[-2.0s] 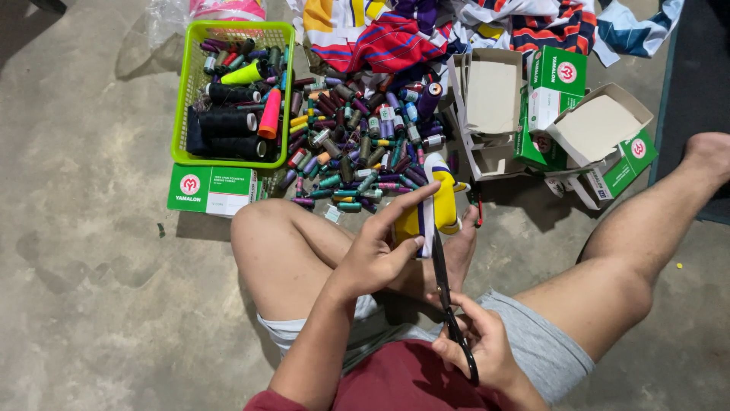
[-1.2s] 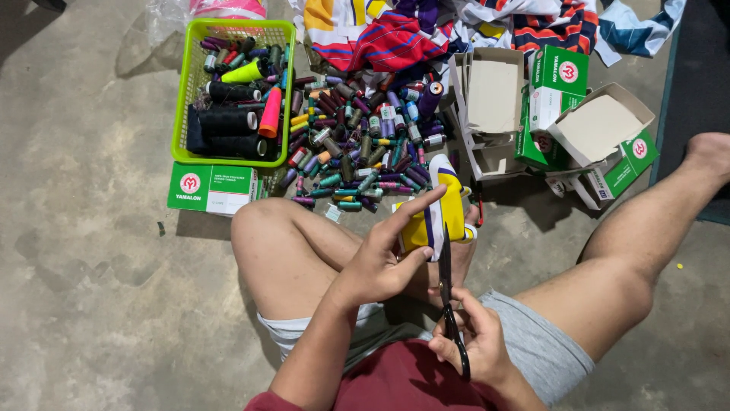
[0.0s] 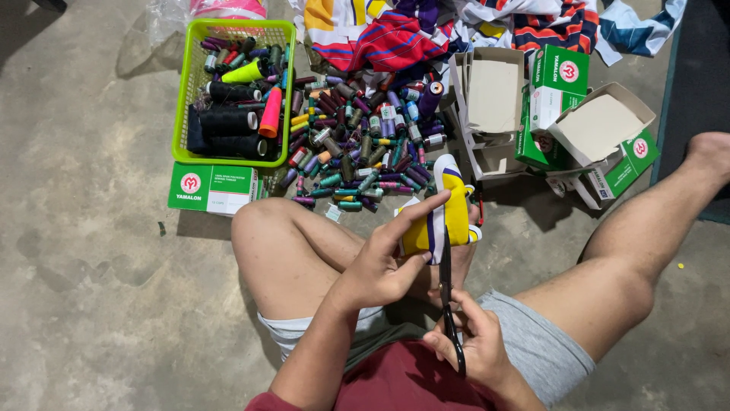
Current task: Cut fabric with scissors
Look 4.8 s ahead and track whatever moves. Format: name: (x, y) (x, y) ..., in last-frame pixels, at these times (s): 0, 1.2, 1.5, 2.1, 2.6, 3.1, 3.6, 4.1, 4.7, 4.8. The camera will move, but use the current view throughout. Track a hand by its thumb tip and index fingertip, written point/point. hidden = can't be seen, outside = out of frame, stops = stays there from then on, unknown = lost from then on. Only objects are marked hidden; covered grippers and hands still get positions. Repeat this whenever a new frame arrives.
yellow fabric strip with a purple stripe: (435, 219) (440, 214) (434, 214) (434, 214) (434, 215) (435, 215) (440, 216) (434, 206) (428, 196) (431, 199)
left hand: (423, 254)/(445, 198) (416, 238)/(442, 194) (425, 239)/(448, 200) (434, 246)/(444, 192) (436, 247)/(444, 193) (435, 247)/(443, 194) (431, 226)/(445, 203) (408, 203)/(424, 181) (419, 219)/(433, 187) (420, 220)/(434, 187)
right hand: (423, 335)/(432, 294) (431, 345)/(431, 299) (435, 341)/(432, 297) (428, 334)/(434, 285) (425, 327)/(431, 287) (425, 325)/(433, 285) (421, 331)/(429, 289) (438, 337)/(433, 293) stops

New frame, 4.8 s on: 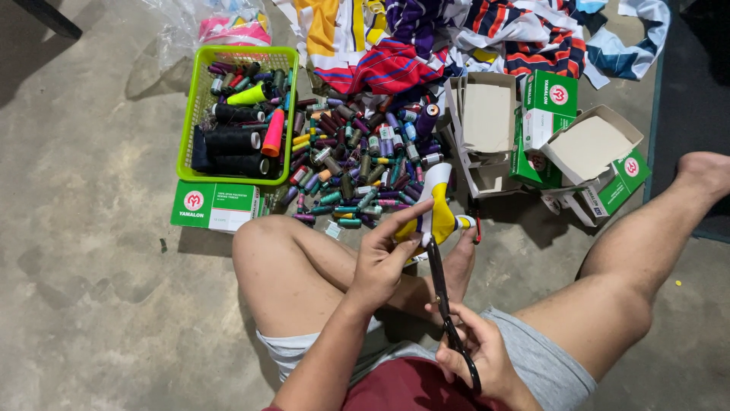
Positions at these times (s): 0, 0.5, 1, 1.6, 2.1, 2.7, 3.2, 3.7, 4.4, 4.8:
yellow fabric strip with a purple stripe: (427, 216) (428, 231) (423, 226) (426, 230) (425, 231) (430, 235) (429, 224) (430, 229) (422, 233) (417, 234)
left hand: (417, 236)/(429, 204) (416, 242)/(436, 221) (432, 251)/(431, 212) (437, 257)/(433, 214) (437, 259)/(433, 216) (435, 246)/(443, 221) (417, 240)/(435, 210) (417, 246)/(441, 231) (433, 251)/(437, 219) (432, 255)/(429, 214)

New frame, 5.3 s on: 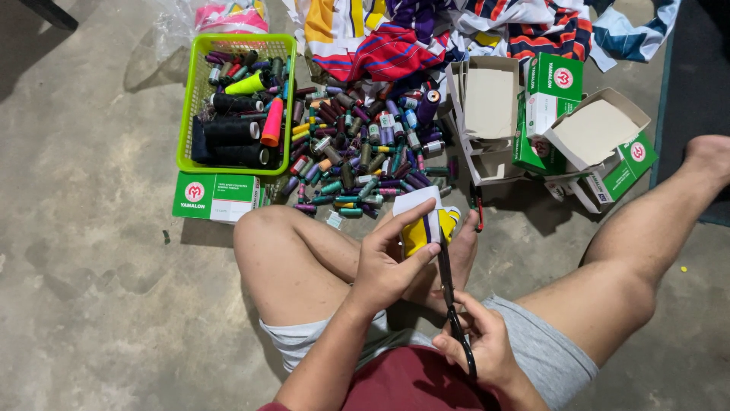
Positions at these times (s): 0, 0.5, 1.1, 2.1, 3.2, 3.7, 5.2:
black scissors: (448, 297) (449, 297) (447, 295) (438, 289) (480, 230) (480, 233) (460, 308)
yellow fabric strip with a purple stripe: (419, 224) (419, 225) (414, 219) (411, 219) (434, 239) (431, 245) (424, 231)
left hand: (438, 245)/(432, 203) (439, 245)/(433, 204) (427, 232)/(428, 205) (412, 219)/(411, 199) (441, 234)/(451, 229) (438, 234)/(448, 231) (438, 235)/(445, 190)
right hand: (430, 337)/(435, 293) (429, 335)/(440, 292) (427, 331)/(439, 288) (434, 335)/(431, 296) (443, 259)/(476, 213) (442, 264)/(465, 215) (464, 362)/(443, 311)

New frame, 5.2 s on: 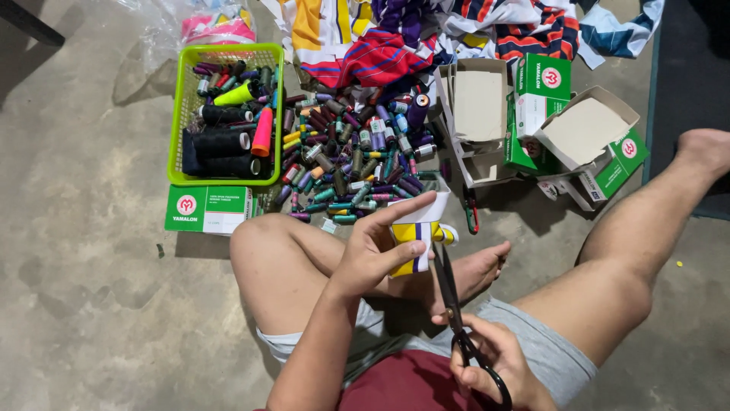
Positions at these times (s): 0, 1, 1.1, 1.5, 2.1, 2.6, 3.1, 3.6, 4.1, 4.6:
black scissors: (454, 316) (442, 311) (441, 311) (442, 309) (442, 312) (443, 313) (443, 314) (442, 310) (439, 312) (447, 305)
yellow fabric strip with a purple stripe: (413, 242) (417, 250) (417, 250) (419, 252) (420, 257) (419, 260) (421, 263) (421, 255) stops
left hand: (427, 246)/(432, 199) (432, 262)/(441, 217) (434, 264)/(440, 217) (436, 268)/(443, 218) (437, 275)/(444, 225) (434, 276)/(444, 227) (437, 281)/(446, 228) (435, 270)/(447, 229) (428, 256)/(433, 218) (439, 266)/(427, 197)
right hand: (459, 372)/(437, 319) (427, 364)/(424, 305) (424, 364)/(427, 307) (424, 361)/(426, 301) (421, 362)/(427, 303) (424, 369)/(429, 303) (424, 363)/(430, 302) (421, 360)/(427, 306) (424, 365)/(423, 305) (425, 358)/(429, 299)

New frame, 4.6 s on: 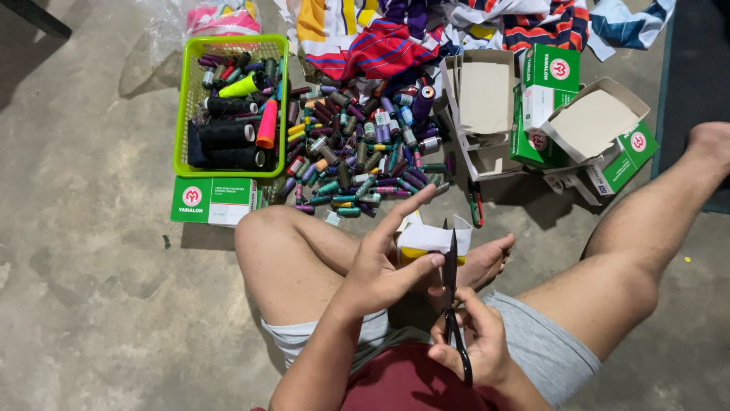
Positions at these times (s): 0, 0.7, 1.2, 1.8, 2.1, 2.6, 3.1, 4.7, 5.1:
black scissors: (451, 297) (453, 291) (459, 246) (448, 249) (446, 256) (446, 256) (446, 256) hidden hidden
yellow fabric strip with a purple stripe: (425, 242) (431, 245) (414, 234) (408, 230) (424, 226) (404, 249) (440, 296) (374, 146) outside
left hand: (443, 257)/(432, 188) (438, 256)/(430, 191) (409, 238)/(404, 179) (425, 226)/(435, 215) (434, 232)/(439, 194) (347, 155)/(337, 133) (436, 293)/(440, 284) (348, 159)/(349, 176) unknown
right hand: (427, 350)/(433, 291) (431, 346)/(439, 291) (432, 279)/(444, 244) (456, 269)/(454, 253) (427, 266)/(435, 236) (448, 297)/(442, 279) (439, 300)/(451, 264) (368, 129)/(365, 124) (344, 12)/(341, 4)

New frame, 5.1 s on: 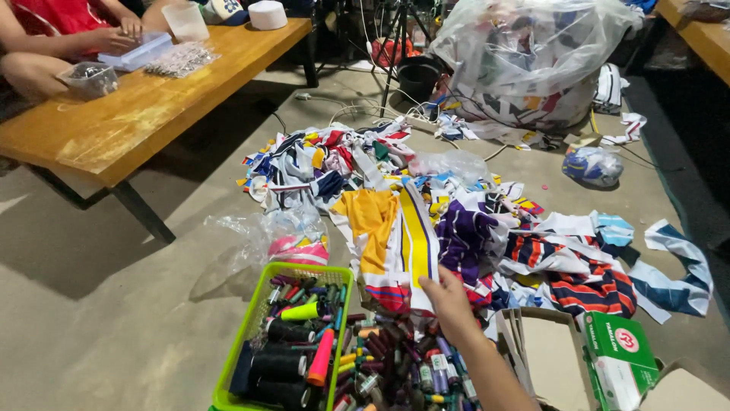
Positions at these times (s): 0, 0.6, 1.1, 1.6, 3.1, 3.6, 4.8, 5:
yellow fabric strip with a purple stripe: (417, 245) (392, 239) stops
right hand: (419, 277)/(413, 266) outside outside outside outside outside outside outside

